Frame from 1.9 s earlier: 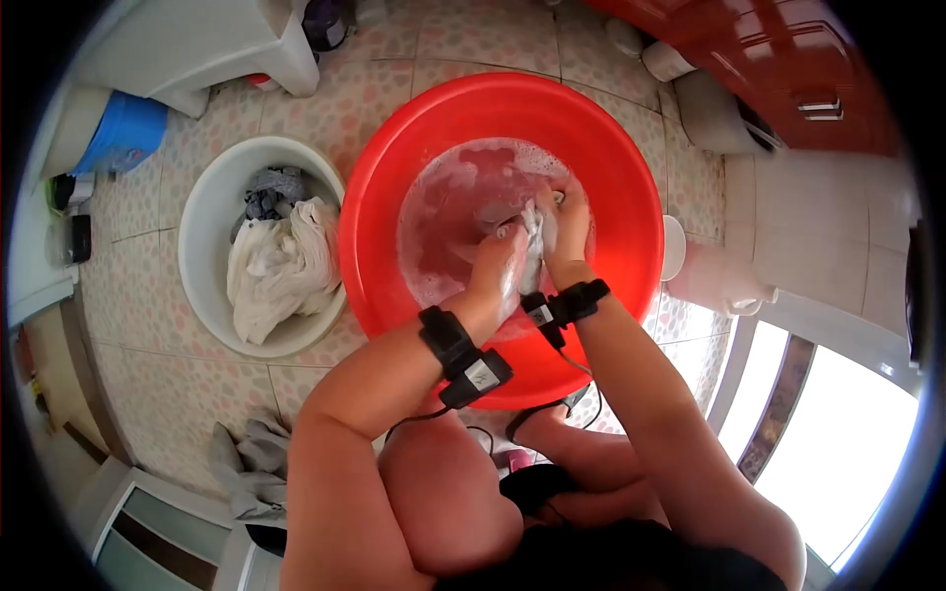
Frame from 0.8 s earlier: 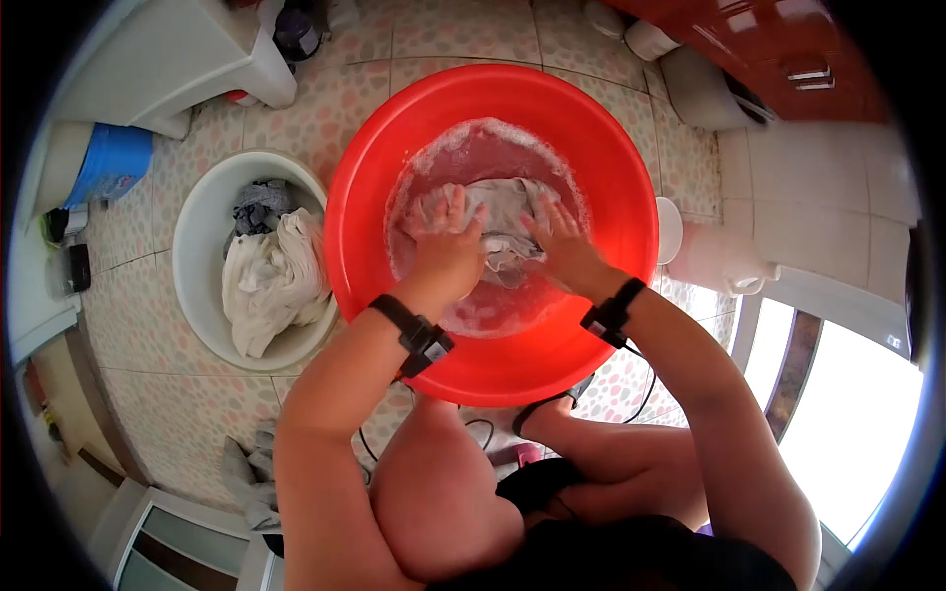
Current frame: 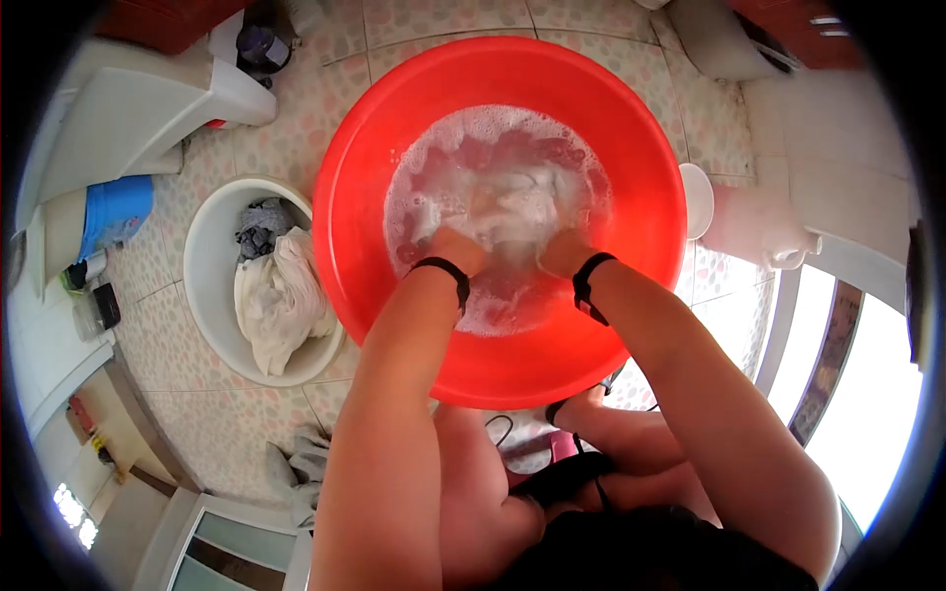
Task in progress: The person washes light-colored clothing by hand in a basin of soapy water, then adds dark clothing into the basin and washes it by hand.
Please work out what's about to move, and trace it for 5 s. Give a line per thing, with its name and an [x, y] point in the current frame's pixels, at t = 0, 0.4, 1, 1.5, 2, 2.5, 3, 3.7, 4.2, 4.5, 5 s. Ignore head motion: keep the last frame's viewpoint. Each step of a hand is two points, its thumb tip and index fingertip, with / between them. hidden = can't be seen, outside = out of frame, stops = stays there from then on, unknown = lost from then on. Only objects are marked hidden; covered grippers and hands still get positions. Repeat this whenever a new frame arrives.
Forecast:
light gray garment: [510, 207] [519, 213] [530, 222] [512, 218] [517, 237] [548, 217] [527, 222] [508, 174] [500, 187] [528, 194] [562, 203]
left hand: [483, 248]/[480, 233] [485, 240]/[488, 220] [505, 248]/[512, 243] [531, 287]/[524, 282] [528, 299]/[533, 293] [506, 233]/[499, 217] [464, 189]/[460, 173] [415, 125]/[426, 131] [424, 121]/[432, 110] [458, 190]/[459, 158] [528, 215]/[538, 203]
right hand: [542, 250]/[537, 226] [564, 220]/[552, 207] [612, 275]/[615, 269] [593, 326]/[582, 309] [628, 240]/[636, 233] [648, 142]/[650, 132] [622, 159]/[611, 146] [642, 112]/[607, 112] [646, 105]/[626, 109] [646, 132]/[621, 135] [653, 158]/[641, 155]

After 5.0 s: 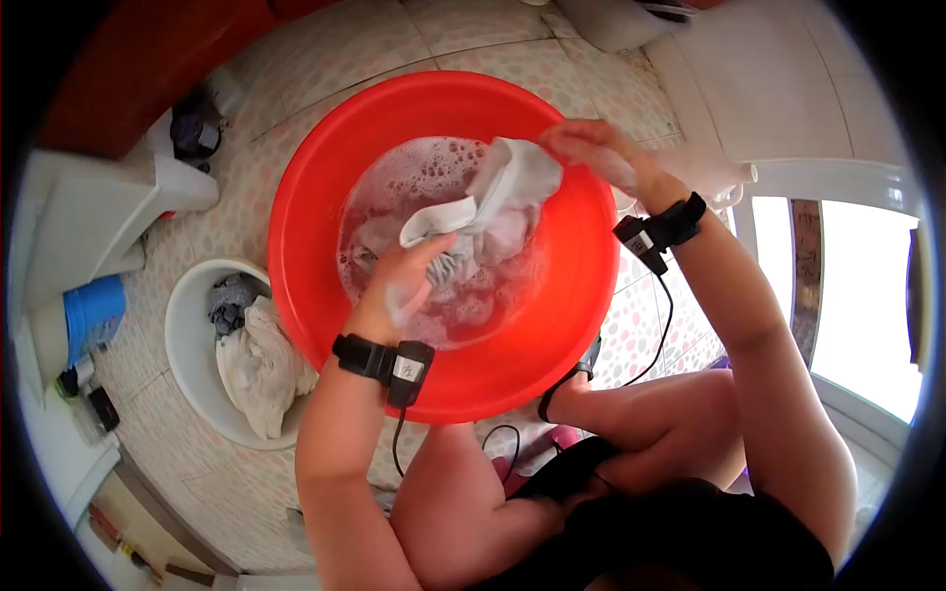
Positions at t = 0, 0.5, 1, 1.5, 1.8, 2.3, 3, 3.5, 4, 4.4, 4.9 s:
light gray garment: [480, 214] [468, 229] [459, 228] [448, 240] [438, 244] [443, 251] [397, 255] [425, 240] [423, 231] [399, 257] [410, 257]
left hand: [452, 234]/[460, 221] [412, 217]/[446, 210] [404, 210]/[448, 201] [418, 219]/[446, 200] [396, 219]/[427, 200] [395, 228]/[415, 227] [395, 213]/[423, 211] [386, 218]/[411, 217] [380, 209]/[405, 206] [412, 213]/[434, 222] [428, 224]/[451, 232]
right hand: [554, 148]/[544, 148] [601, 183]/[589, 184] [613, 162]/[599, 159] [481, 219]/[455, 220] [480, 215]/[457, 199] [469, 188]/[462, 206] [403, 202]/[422, 220] [397, 235]/[416, 251] [400, 245]/[419, 260] [428, 181]/[440, 210] [428, 219]/[445, 240]

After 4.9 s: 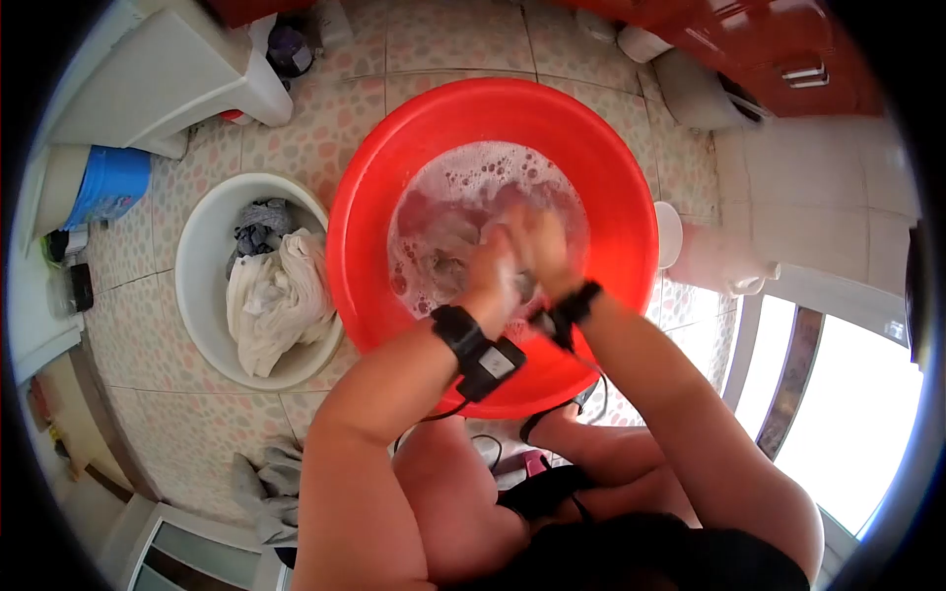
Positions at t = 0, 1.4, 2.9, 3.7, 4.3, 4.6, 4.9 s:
light gray garment: [470, 244] [511, 236] [480, 241] [498, 233] [507, 235] [512, 227] [513, 228]
left hand: [495, 220]/[512, 235] [457, 201]/[469, 200] [492, 206]/[509, 214] [487, 196]/[509, 205] [482, 217]/[500, 223] [486, 217]/[502, 226] [452, 173]/[469, 165]
right hand: [506, 215]/[512, 239] [590, 232]/[578, 219] [504, 187]/[505, 206] [490, 225]/[498, 229] [491, 218]/[502, 225] [504, 225]/[507, 236] [596, 175]/[562, 175]

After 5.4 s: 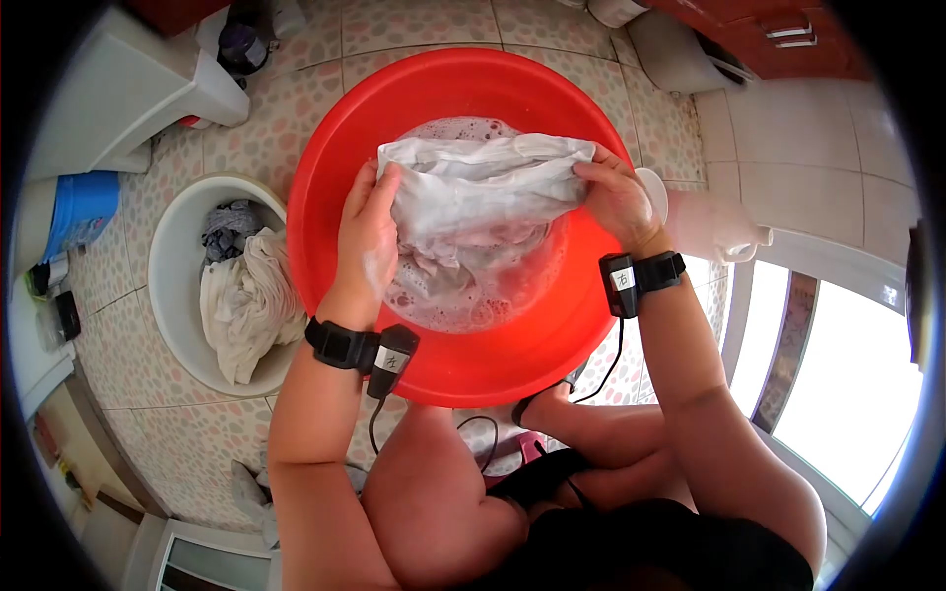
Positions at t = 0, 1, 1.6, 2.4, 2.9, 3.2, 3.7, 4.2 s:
light gray garment: [480, 204] [467, 214] [463, 227] [485, 155] [497, 185] [498, 202] [498, 175] [673, 149]
left hand: [389, 162]/[406, 153] [463, 245]/[461, 196] [425, 183]/[419, 160] [446, 95]/[416, 82] [499, 68]/[483, 47] [528, 172]/[511, 154] [419, 139]/[421, 117] unknown
right hand: [584, 159]/[568, 142] [477, 246]/[480, 198] [506, 184]/[504, 161] [638, 86]/[639, 98] [783, 101]/[757, 105] [467, 216]/[468, 181] [643, 119]/[626, 116] [875, 125]/[845, 88]

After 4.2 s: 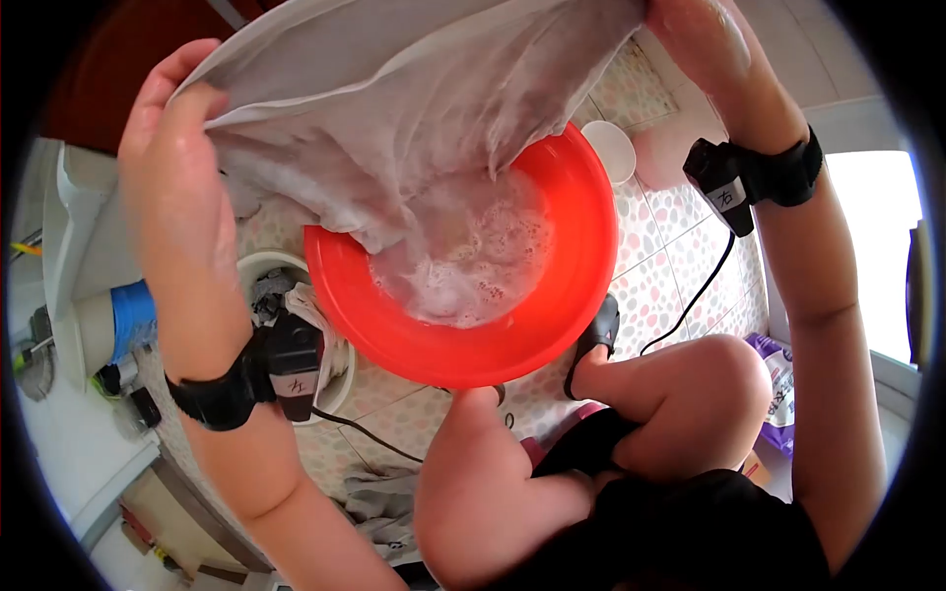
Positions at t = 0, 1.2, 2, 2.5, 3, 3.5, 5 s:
light gray garment: [414, 118] [457, 228] [394, 142] [389, 118] [442, 201] [454, 225] [414, 234]
left hand: [209, 83]/[218, 46] [486, 291]/[477, 289] [313, 120]/[315, 106] [272, 85]/[266, 79] [421, 251]/[420, 250] [515, 298]/[518, 280] [444, 232]/[470, 236]
right hand: outside [507, 276]/[508, 267] outside outside [502, 222]/[487, 210] [471, 267]/[480, 271] [451, 255]/[452, 238]

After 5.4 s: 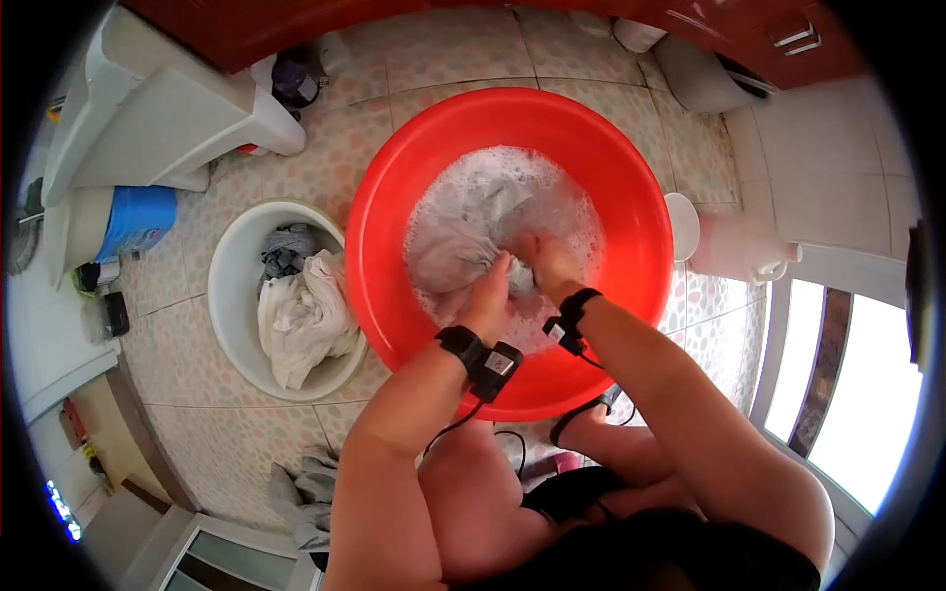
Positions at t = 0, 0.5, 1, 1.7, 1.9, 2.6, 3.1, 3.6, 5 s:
light gray garment: [473, 248] [481, 247] [490, 244] [483, 241] [484, 255] [495, 240] [498, 243] [497, 250] [489, 246]
left hand: [513, 264]/[516, 259] [484, 238]/[505, 247] [526, 259]/[533, 254] [487, 247]/[507, 256] [471, 235]/[504, 237] [486, 256]/[501, 272] [495, 235]/[505, 235] [473, 253]/[484, 264] [455, 238]/[462, 253]
right hand: [525, 241]/[535, 244] [495, 275]/[496, 267] [521, 247]/[532, 242] [506, 273]/[517, 244] [495, 286]/[493, 267] [522, 261]/[550, 235] [515, 250]/[522, 242] [526, 290]/[520, 236] [517, 272]/[515, 223]

